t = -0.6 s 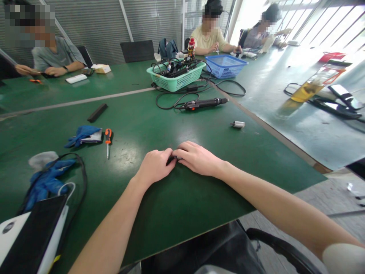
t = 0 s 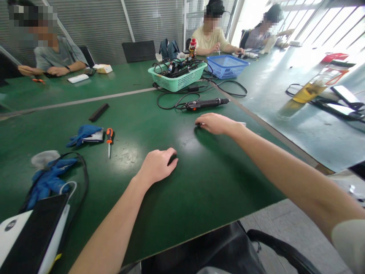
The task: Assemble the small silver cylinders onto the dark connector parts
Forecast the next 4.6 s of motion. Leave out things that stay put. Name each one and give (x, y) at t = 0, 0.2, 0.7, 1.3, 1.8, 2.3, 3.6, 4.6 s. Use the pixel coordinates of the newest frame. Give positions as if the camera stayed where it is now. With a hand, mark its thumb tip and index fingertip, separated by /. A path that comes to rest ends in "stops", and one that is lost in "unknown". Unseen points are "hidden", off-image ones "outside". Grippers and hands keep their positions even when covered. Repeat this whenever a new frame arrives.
small silver cylinder with dark markings: (198, 124) (218, 115) (215, 129) (196, 140) (176, 150) (178, 152) (179, 156) (181, 157)
small silver cylinder: (242, 124) (242, 124) hidden hidden (172, 142) (176, 142) stops
dark connector part: (172, 158) (171, 159) (171, 160) (163, 151) (166, 152) (168, 155) stops
left hand: (176, 160)/(174, 156) (174, 160)/(174, 157) (173, 161)/(173, 157) (163, 152)/(163, 149) (168, 152)/(168, 149) (171, 154)/(170, 154) (172, 156)/(175, 146) (173, 156)/(173, 150)
right hand: (201, 127)/(197, 126) (219, 116)/(216, 115) (217, 132)/(210, 129) (168, 151)/(161, 145) (177, 155)/(172, 145) (181, 154)/(173, 149) (180, 158)/(176, 156) (181, 160)/(177, 156)

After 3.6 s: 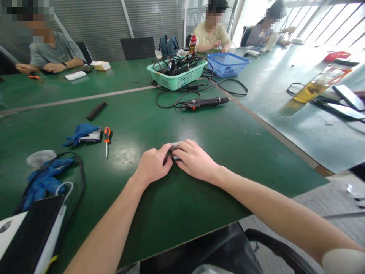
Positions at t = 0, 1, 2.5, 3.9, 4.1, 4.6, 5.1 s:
left hand: (170, 158)/(173, 146) (170, 157)/(171, 151) (173, 160)/(171, 159) stops

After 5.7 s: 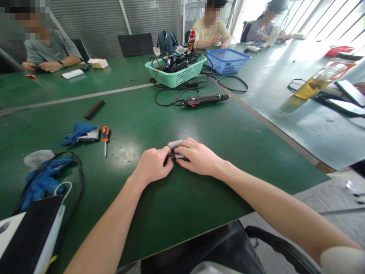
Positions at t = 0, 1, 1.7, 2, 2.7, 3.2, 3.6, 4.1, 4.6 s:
small silver cylinder with dark markings: (179, 156) (179, 157) (217, 135) (242, 127) (250, 124) stops
small silver cylinder: (175, 144) (175, 144) (175, 144) (175, 144) (176, 147) (178, 154) stops
right hand: (178, 160)/(176, 157) (178, 161)/(175, 158) (223, 137)/(214, 133) (246, 129)/(236, 125) (185, 154)/(177, 141) (176, 158)/(173, 152) stops

